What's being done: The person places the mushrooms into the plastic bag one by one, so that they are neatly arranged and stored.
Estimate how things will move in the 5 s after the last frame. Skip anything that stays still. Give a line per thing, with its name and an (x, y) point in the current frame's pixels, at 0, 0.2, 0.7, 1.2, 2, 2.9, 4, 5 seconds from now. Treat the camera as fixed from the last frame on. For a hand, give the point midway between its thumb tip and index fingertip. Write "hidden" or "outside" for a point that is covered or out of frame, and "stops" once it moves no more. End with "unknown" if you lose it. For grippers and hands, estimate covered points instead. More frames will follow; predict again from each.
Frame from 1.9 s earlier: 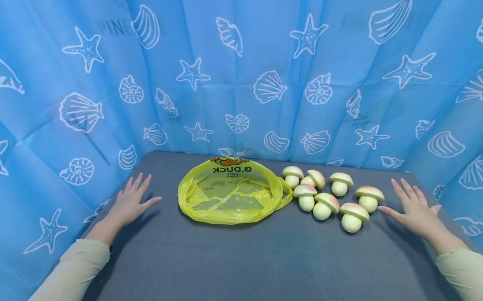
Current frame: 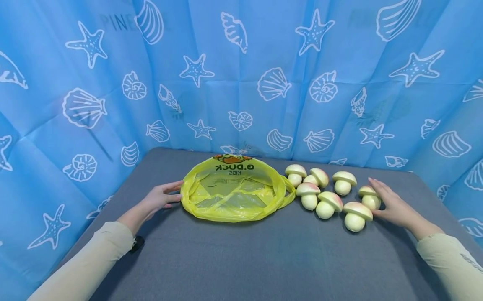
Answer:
cream toy mushroom with pink-tinged cap: (371, 198) (370, 198) (378, 195) (384, 188) (373, 183) (346, 179) (319, 172) (300, 170)
right hand: (373, 193) (373, 194) (380, 194) (387, 186) (376, 182) (352, 178) (324, 171) (306, 167)

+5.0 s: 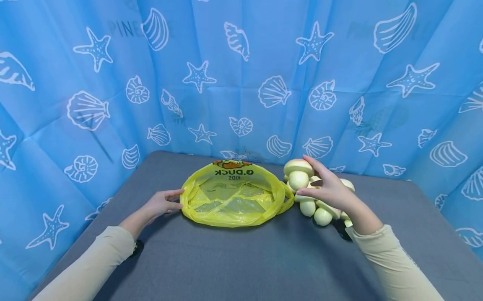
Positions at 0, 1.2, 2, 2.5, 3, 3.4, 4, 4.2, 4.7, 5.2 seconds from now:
cream toy mushroom with pink-tinged cap: (299, 175) (269, 170) (245, 170) (232, 169) (221, 172) (216, 174) (211, 182) stops
right hand: (305, 172) (275, 169) (252, 169) (238, 169) (226, 171) (220, 174) (216, 181) (216, 179) stops

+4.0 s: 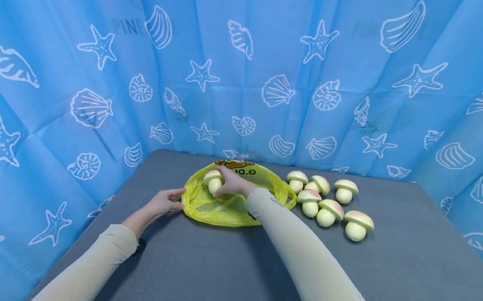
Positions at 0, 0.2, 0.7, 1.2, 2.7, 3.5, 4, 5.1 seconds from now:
right hand: (218, 181) (219, 178) (221, 179) (222, 178) (235, 176) (260, 177) (271, 177) (301, 182)

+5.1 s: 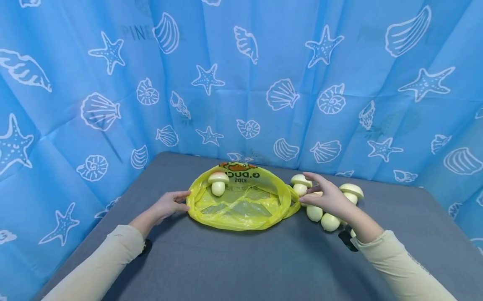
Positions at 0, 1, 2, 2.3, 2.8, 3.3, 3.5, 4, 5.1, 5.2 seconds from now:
cream toy mushroom with pink-tinged cap: (362, 230) (362, 230) (362, 230) (362, 230) (362, 230) (362, 230) (361, 231) (363, 229) (362, 217) (361, 216)
right hand: (306, 185) (335, 192) (357, 206) (362, 211) (363, 220) (363, 225) (362, 226) (363, 227) (364, 214) (363, 213)

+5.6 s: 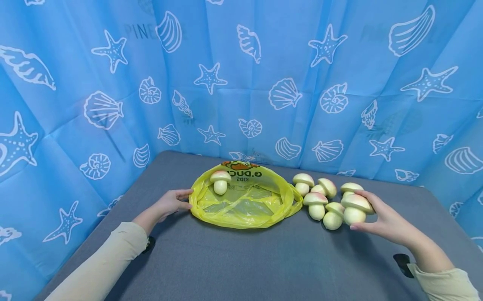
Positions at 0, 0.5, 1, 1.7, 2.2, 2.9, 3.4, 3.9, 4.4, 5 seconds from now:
cream toy mushroom with pink-tinged cap: (355, 210) (345, 203) (334, 197) (320, 190) (309, 184) (296, 181) (287, 180) (280, 176) (272, 176) (257, 174)
right hand: (358, 208) (347, 200) (338, 194) (324, 187) (313, 182) (301, 178) (291, 177) (285, 173) (275, 173) (260, 172)

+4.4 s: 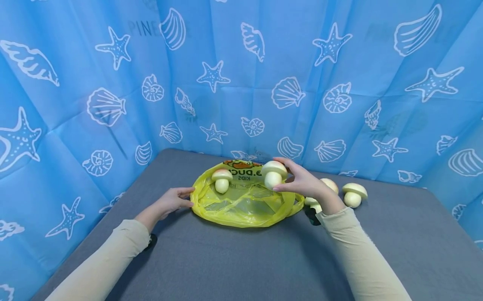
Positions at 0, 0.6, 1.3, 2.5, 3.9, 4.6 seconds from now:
cream toy mushroom with pink-tinged cap: (274, 176) (259, 173) (248, 176) (243, 180) stops
right hand: (277, 172) (262, 171) (251, 174) (247, 178) (249, 178) (264, 176)

